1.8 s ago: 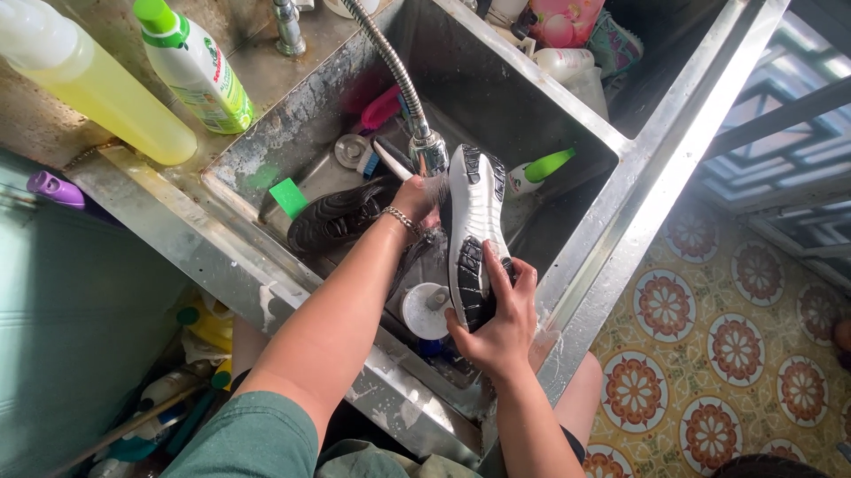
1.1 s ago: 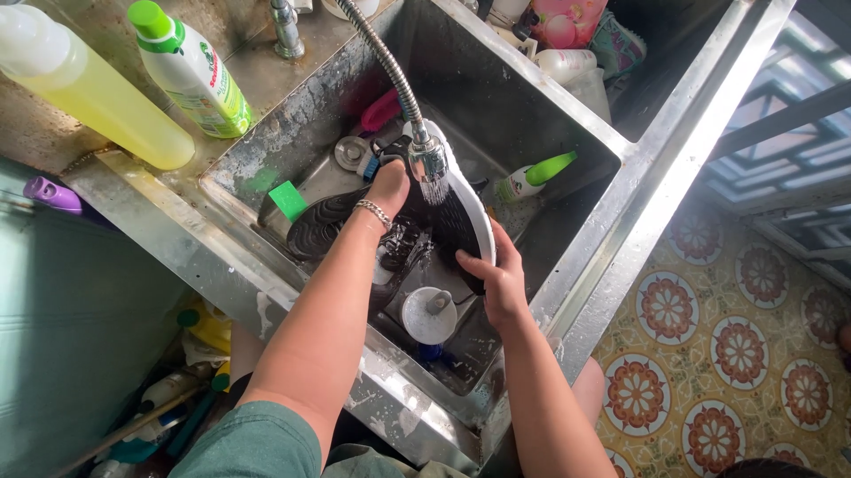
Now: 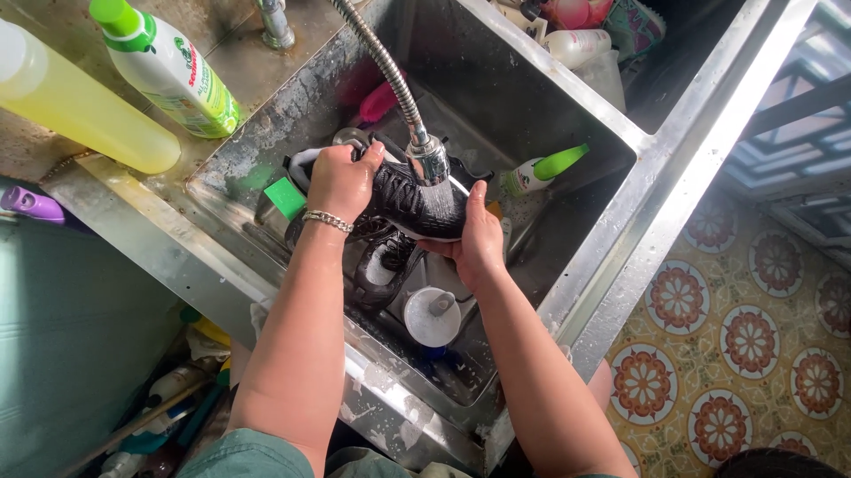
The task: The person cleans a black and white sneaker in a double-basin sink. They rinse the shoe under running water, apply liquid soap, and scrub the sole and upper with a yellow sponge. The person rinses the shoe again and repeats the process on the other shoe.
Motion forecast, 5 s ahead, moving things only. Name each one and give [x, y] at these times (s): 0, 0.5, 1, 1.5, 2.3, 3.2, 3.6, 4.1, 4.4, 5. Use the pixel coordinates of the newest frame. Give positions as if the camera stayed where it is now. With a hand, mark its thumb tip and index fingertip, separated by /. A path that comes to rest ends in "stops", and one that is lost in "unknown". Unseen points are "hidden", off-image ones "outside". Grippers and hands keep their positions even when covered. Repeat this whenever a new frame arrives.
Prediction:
black and white sneaker: [396, 194] [474, 225] [489, 240] [491, 234] [519, 201] [391, 264] [374, 242] [358, 230] [368, 226] [363, 235]
black scrub brush: hidden hidden hidden hidden hidden hidden hidden hidden [467, 307] [460, 331]
left hand: [378, 150]/[365, 169] [467, 180]/[447, 193] [418, 189]/[422, 202] [417, 193]/[407, 209] [348, 77]/[340, 46] [350, 252]/[387, 273] [331, 254]/[371, 260] [315, 255]/[354, 243] [316, 246]/[356, 236] [314, 247]/[359, 243]
right hand: [485, 181]/[447, 204] [562, 211]/[521, 238] [553, 230]/[548, 240] [583, 231]/[562, 245] [541, 244]/[547, 238] [485, 207]/[487, 207] [451, 231]/[459, 230] [484, 249]/[491, 250] [494, 321]/[489, 303] [505, 226]/[519, 217]

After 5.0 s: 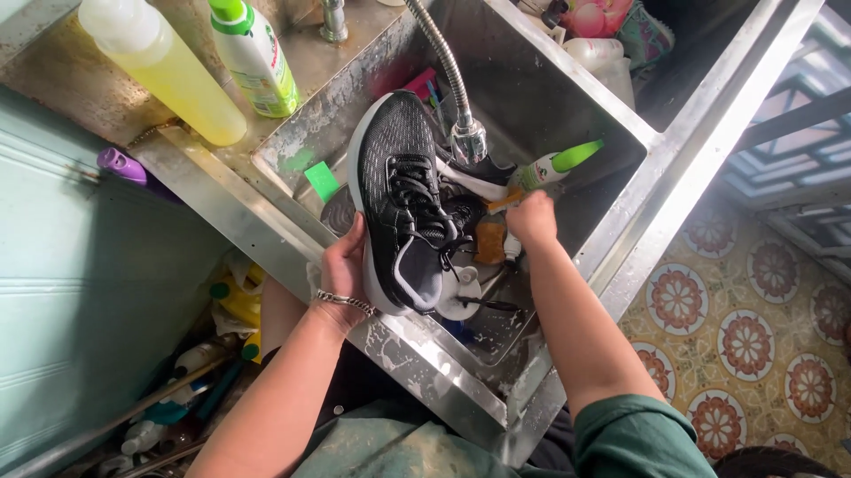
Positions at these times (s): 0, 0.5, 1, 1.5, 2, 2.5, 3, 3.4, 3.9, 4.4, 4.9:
black and white sneaker: [402, 202] [398, 200] [400, 191] [400, 188] [391, 185] [374, 204] [377, 199] [385, 202] [435, 247] [426, 225] [455, 231]
spray bottle with green trigger: [551, 167] [560, 169] [512, 351] [497, 368] [535, 302] [561, 178] stops
black scrub brush: [487, 304] [487, 304] [487, 304] [487, 304] [487, 304] [487, 304] [488, 270] [499, 253] [485, 284] [483, 318] [516, 278]
left hand: [360, 208]/[396, 211] [356, 229]/[377, 217] [368, 221]/[373, 215] [353, 211]/[377, 215] [357, 210]/[381, 204] [346, 210]/[385, 199] [334, 206]/[381, 197] [349, 200]/[389, 197] [423, 254]/[414, 223] [404, 250]/[401, 222] [434, 229]/[440, 216]
right hand: [519, 212]/[531, 204] [582, 139]/[612, 153] [479, 324]/[475, 299] [460, 327]/[475, 336] [539, 246]/[530, 244] [471, 206]/[507, 208] [519, 289]/[528, 292] [520, 282]/[526, 253] [481, 274]/[482, 267] [459, 308]/[455, 307] [503, 275]/[501, 275]

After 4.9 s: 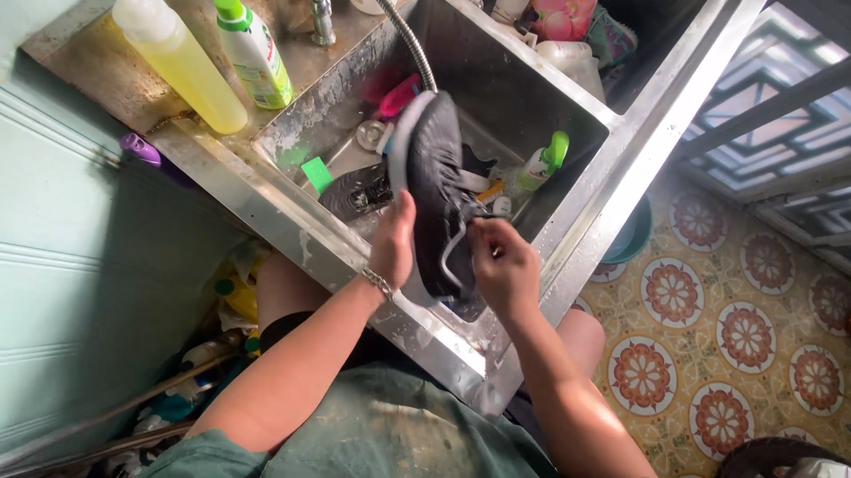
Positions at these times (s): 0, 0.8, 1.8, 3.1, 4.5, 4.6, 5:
black and white sneaker: [431, 195] [413, 182] [419, 195] [414, 206] [433, 217] stops
black scrub brush: [481, 226] [455, 272] [459, 257] [466, 261] [487, 256] [471, 271] [483, 254]
left hand: [410, 188]/[420, 187] [386, 173]/[396, 163] [395, 192]/[409, 185] [383, 207]/[392, 198] [411, 210]/[424, 217] [398, 205]/[415, 209] [406, 211]/[415, 227]
right hand: [474, 231]/[472, 231] [443, 281]/[442, 287] [450, 268]/[449, 266] [472, 277]/[470, 276] [495, 261]/[498, 261] [480, 282]/[484, 287] [501, 267]/[497, 267]

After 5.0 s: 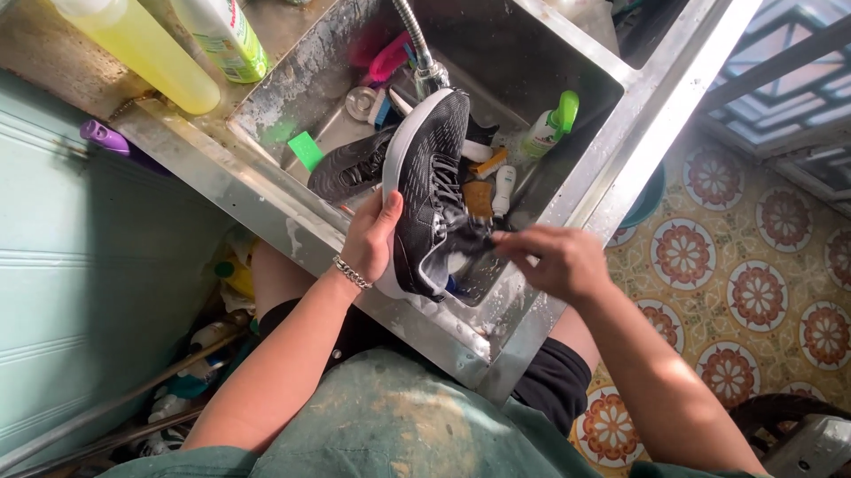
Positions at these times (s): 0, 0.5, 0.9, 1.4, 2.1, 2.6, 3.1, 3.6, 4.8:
black and white sneaker: [424, 193] [424, 192] [413, 195] [444, 235] [438, 218] [404, 170] [370, 150] [406, 208] [456, 161]
black scrub brush: [484, 240] [460, 281] [458, 278] [485, 261] [482, 253] [438, 272] [467, 242] hidden [478, 239]
left hand: [399, 193]/[411, 208] [401, 211]/[397, 196] [385, 202]/[392, 185] [431, 226]/[433, 222] [420, 204]/[425, 195] [379, 173]/[388, 152] [339, 166]/[348, 157] [367, 192]/[403, 191] [403, 57]/outside
right hand: [504, 250]/[500, 251] [462, 271]/[454, 281] [457, 287]/[459, 289] [487, 261]/[473, 260] [483, 255]/[472, 244] [437, 289]/[430, 271] [485, 268]/[473, 249] [468, 173]/[451, 172] [476, 105]/[475, 120]

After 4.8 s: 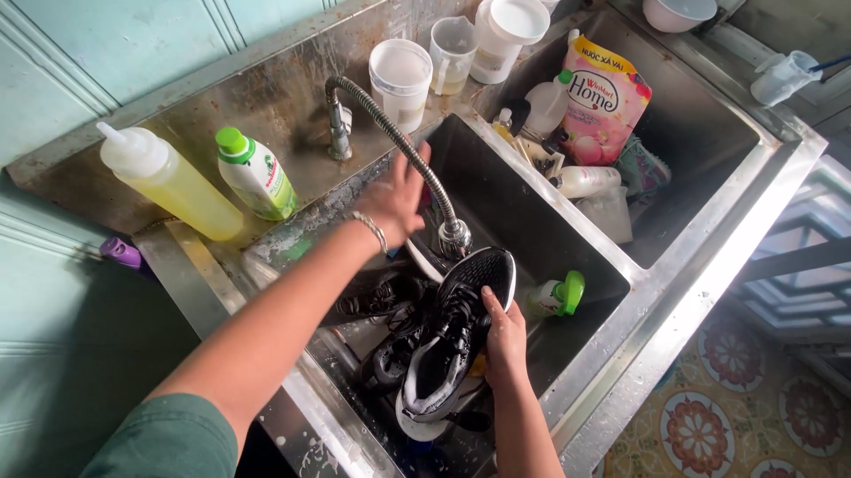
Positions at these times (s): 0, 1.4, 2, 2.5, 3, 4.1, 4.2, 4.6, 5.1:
black and white sneaker: [455, 332] [449, 332] [450, 325] [469, 297] [520, 275] [501, 263] [502, 266] [486, 281] [498, 266]
flexible chrome faucet spout: [455, 236] [475, 226] [471, 231] [468, 247] stops
left hand: [422, 228]/[426, 144] [482, 225]/[477, 209] [477, 244]/[474, 211] [431, 343]/[437, 291] [454, 277]/[468, 270] [455, 284]/[461, 285] [455, 279]/[459, 293] [499, 289]/[481, 297] [491, 269]/[470, 294]
right hand: [483, 283]/[481, 293] [479, 284]/[480, 282] [485, 281]/[482, 284] [501, 267]/[498, 278] [563, 265]/[545, 270] [507, 262]/[544, 244] [516, 256]/[549, 240] [498, 267]/[485, 277] [492, 268]/[522, 256]

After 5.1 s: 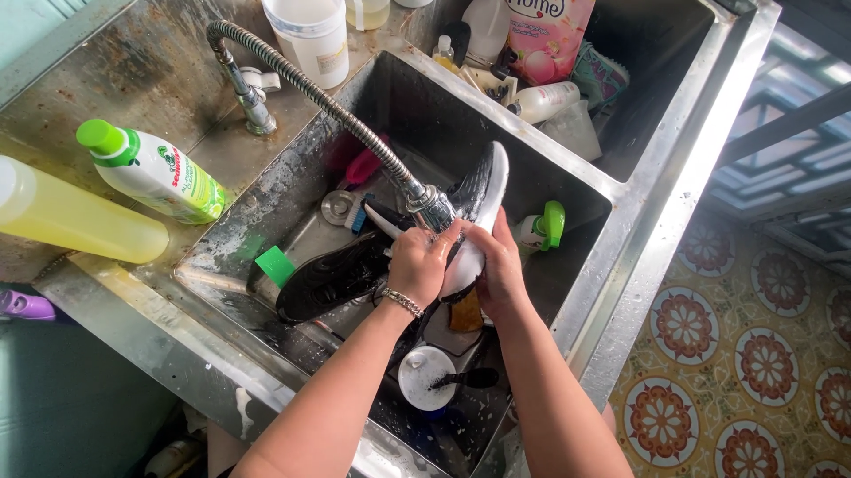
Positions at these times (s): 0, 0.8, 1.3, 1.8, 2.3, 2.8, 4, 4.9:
black and white sneaker: [468, 219] [500, 172] [469, 256] [447, 296] [434, 299] [437, 301] [475, 193] [485, 188]
left hand: [462, 224]/[445, 256] [461, 233]/[462, 231] [464, 298]/[467, 288] [452, 240]/[447, 227] [431, 230]/[427, 224] [447, 242]/[433, 223] [426, 241]/[428, 237] [426, 249]/[433, 238]
right hand: [462, 224]/[491, 202] [463, 234]/[525, 177] [484, 218]/[477, 238] [466, 239]/[452, 248] [396, 259]/[417, 257] [404, 265]/[428, 260] [466, 187]/[484, 185] [471, 182]/[494, 180]

